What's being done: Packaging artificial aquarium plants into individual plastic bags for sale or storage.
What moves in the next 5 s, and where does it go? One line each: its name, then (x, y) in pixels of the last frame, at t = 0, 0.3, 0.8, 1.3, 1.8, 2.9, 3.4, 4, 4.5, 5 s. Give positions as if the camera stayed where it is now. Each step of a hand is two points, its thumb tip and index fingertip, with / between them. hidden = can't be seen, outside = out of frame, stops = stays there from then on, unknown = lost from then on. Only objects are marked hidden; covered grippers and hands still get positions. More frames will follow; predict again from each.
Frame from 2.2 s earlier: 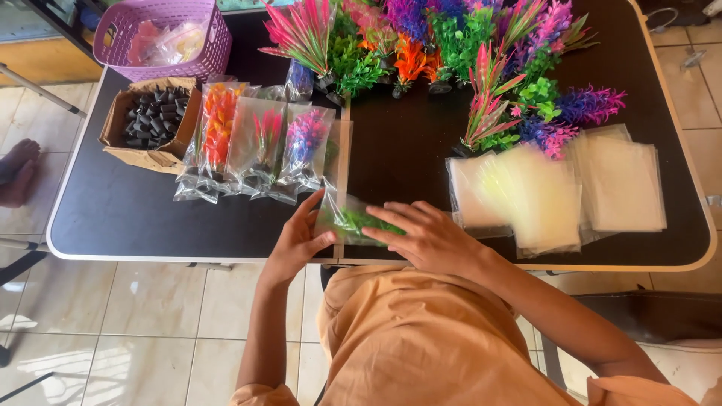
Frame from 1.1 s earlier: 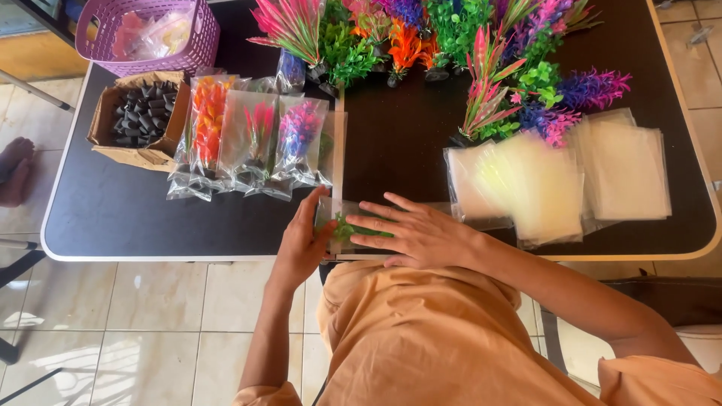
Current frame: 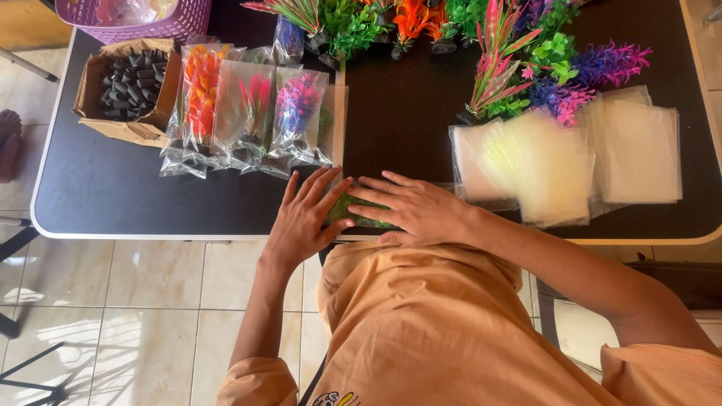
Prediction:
green artificial plant in clear bag: (367, 209) (367, 209) (366, 211) (367, 210) (367, 209) (396, 200) (400, 116) (415, 147) (416, 148) (414, 142)
left hand: (357, 226)/(352, 180) (356, 226)/(351, 181) (355, 225)/(350, 180) (357, 226)/(352, 178) (354, 230)/(345, 179) (330, 190)/(328, 181) (379, 91)/(383, 83) (385, 83)/(389, 90) (395, 101)/(395, 108) (405, 116)/(398, 100)
right hand: (377, 244)/(349, 209) (376, 243)/(348, 208) (376, 244)/(349, 209) (377, 244)/(349, 209) (377, 241)/(350, 209) (351, 174)/(332, 130) (420, 94)/(423, 84) (439, 73)/(437, 72) (442, 87)/(439, 86) (435, 101)/(430, 100)

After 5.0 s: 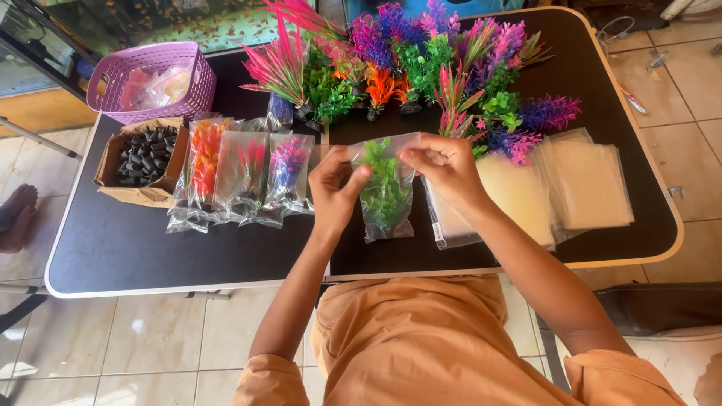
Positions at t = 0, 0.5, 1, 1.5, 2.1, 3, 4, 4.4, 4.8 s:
green artificial plant in clear bag: (385, 187) (252, 156) (193, 162) (205, 160) (214, 169) stops
left hand: (376, 167)/(370, 155) (267, 148)/(265, 162) (197, 130)/(185, 147) (207, 127)/(190, 107) (236, 134)/(231, 123) (239, 134)/(235, 122) (203, 122)/(208, 104) (221, 129)/(220, 103) (420, 245)/(429, 202)
right hand: (398, 154)/(395, 153) (403, 194)/(393, 186) (382, 255)/(377, 253) (383, 257)/(379, 256) (380, 258)/(377, 258) (380, 257)/(376, 257) (380, 260)/(376, 258) (381, 261)/(376, 261) (475, 249)/(470, 245)

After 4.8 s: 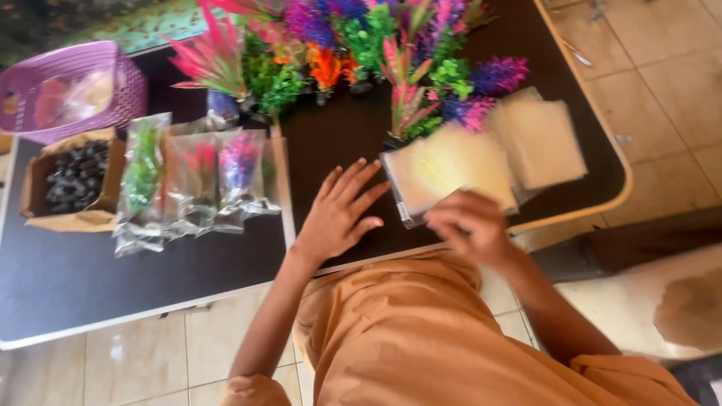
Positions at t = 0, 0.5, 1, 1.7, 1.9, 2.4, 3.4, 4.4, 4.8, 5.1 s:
long clear plastic bag: hidden (536, 132) (554, 133) (524, 138) (387, 142) (301, 182) (307, 184) (311, 197) stops
left hand: (381, 227)/(384, 181) (390, 226)/(389, 193) (388, 226)/(387, 194) (381, 210)/(382, 170) (359, 167)/(335, 119) (223, 140)/(216, 132) (333, 135)/(319, 122) (327, 142)/(322, 133) (331, 142)/(315, 133) (330, 140)/(315, 133)
right hand: (434, 220)/(429, 217) (567, 168)/(562, 168) (595, 161)/(615, 160) (530, 96)/(537, 91) (394, 110)/(391, 101) (339, 222)/(325, 180) (338, 138)/(336, 106) (345, 141)/(347, 106) (349, 144)/(334, 125) (348, 141)/(341, 120)

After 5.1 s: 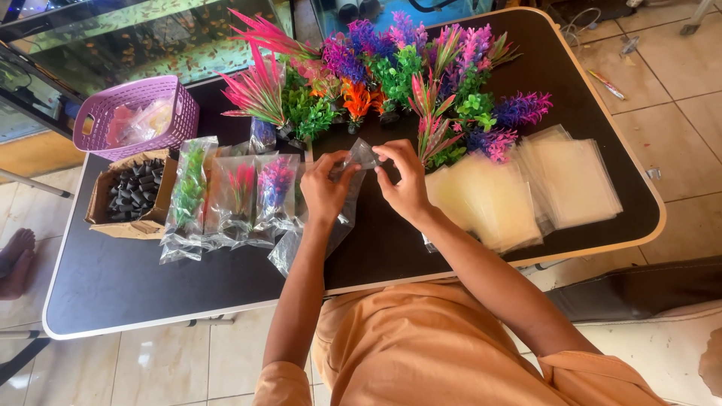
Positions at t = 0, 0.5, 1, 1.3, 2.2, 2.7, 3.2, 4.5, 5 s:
long clear plastic bag: (340, 213) (339, 217) (341, 219) (341, 220) (339, 221) (341, 222) (343, 221) (341, 207) (311, 148)
left hand: (361, 165)/(348, 158) (368, 170)/(357, 160) (364, 168)/(357, 162) (364, 167)/(356, 162) (359, 164)/(354, 162) (362, 165)/(360, 163) (364, 165)/(363, 163) (354, 192)/(328, 144) (281, 175)/(280, 157)
right hand: (377, 168)/(373, 148) (371, 171)/(371, 162) (368, 175)/(368, 162) (374, 168)/(378, 140) (370, 172)/(369, 161) (370, 171)/(369, 164) (370, 168)/(367, 164) (362, 181)/(366, 150) (371, 182)/(376, 126)

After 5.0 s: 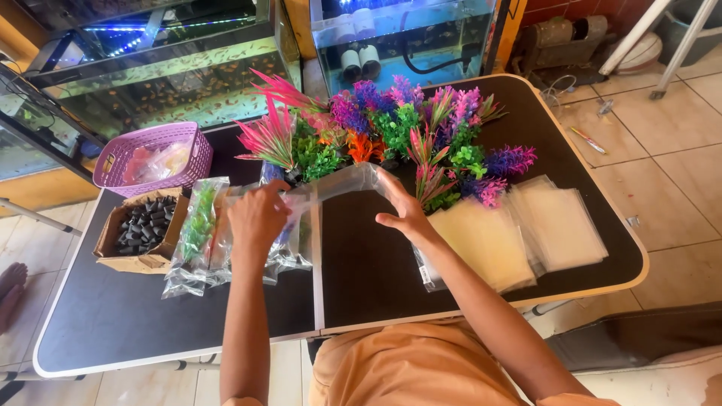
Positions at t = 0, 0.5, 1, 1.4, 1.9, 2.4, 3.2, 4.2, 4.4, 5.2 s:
long clear plastic bag: (316, 189) (286, 221) (277, 244) (279, 240) (280, 244) (279, 245) (277, 249) (277, 250) stops
orange artificial plant with dark base: (379, 149) (379, 149) (379, 149) (379, 149) (379, 149) (379, 149) (373, 152) (367, 144) (368, 144) (379, 192)
left hand: (286, 214)/(286, 197) (254, 248)/(241, 202) (360, 267)/(367, 213) (348, 240)/(350, 200) (355, 244)/(355, 201) (354, 245)/(355, 205) (354, 246)/(356, 209) (354, 245)/(355, 207) (354, 241)/(351, 202) (351, 232)/(333, 186)
right hand: (370, 222)/(376, 172) (351, 287)/(339, 253) (356, 264)/(366, 246) (364, 214)/(362, 209) (376, 191)/(381, 167) (375, 186)/(385, 170) (376, 180)/(372, 168) (375, 131)/(372, 118) (381, 126)/(383, 109) (364, 194)/(358, 163)

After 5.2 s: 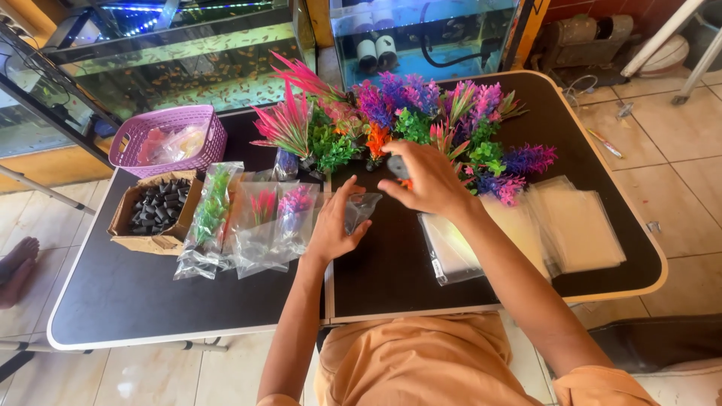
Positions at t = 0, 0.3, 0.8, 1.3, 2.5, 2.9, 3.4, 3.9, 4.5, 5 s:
long clear plastic bag: (293, 239) (291, 242) (291, 245) (289, 246) (287, 250) (284, 250) (283, 258) (286, 254) stops
orange artificial plant with dark base: (406, 180) (395, 194) (394, 201) (415, 187) (384, 212) (382, 203) (380, 207) stops
left hand: (370, 221)/(355, 173) (371, 223)/(355, 174) (369, 221)/(351, 173) (367, 224)/(357, 174) (364, 222)/(364, 187) (367, 224)/(356, 182) (364, 225)/(352, 182) (374, 238)/(367, 189) (369, 245)/(371, 187) (361, 232)/(363, 209)
right hand: (387, 183)/(383, 151) (393, 199)/(374, 164) (382, 206)/(363, 182) (380, 204)/(366, 199) (390, 214)/(378, 205) (391, 205)/(381, 196) (390, 210)/(380, 201) (390, 214)/(378, 202) (391, 213)/(380, 199) (390, 215)/(385, 201)

